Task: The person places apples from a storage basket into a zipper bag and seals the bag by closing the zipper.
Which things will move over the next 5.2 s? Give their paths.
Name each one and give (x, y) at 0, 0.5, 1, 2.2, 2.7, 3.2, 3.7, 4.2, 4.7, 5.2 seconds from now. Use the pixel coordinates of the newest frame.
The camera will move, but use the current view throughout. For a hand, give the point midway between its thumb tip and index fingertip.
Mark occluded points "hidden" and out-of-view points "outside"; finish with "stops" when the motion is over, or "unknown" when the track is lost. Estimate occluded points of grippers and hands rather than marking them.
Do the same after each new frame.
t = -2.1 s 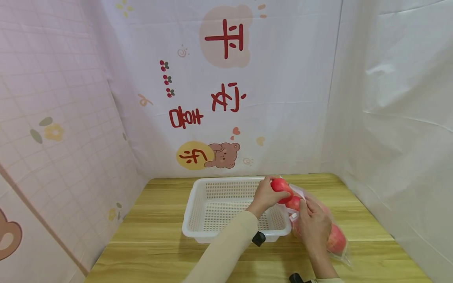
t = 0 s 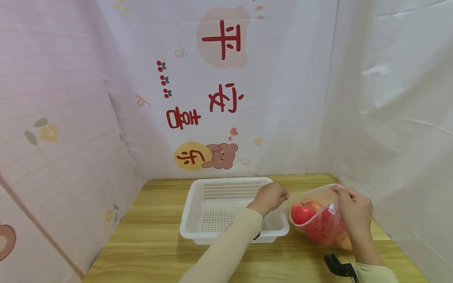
left hand: (290, 197) (297, 188) (294, 185) (289, 179) (288, 175) (292, 173) (316, 181) (308, 176) (334, 181) (369, 197)
right hand: (339, 188) (364, 193) (358, 203) (376, 197) (384, 200) (383, 201) (384, 201) (380, 203) stops

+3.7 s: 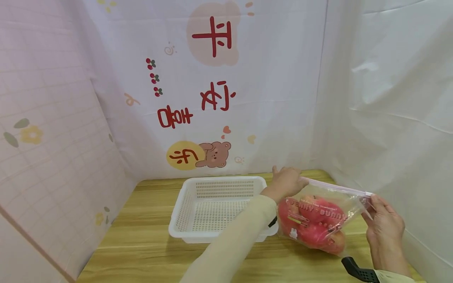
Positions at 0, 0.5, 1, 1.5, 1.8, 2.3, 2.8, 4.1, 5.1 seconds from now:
left hand: (309, 178) (300, 173) (326, 176) (360, 191) (365, 196) (364, 196) (352, 193) (315, 179) (287, 170)

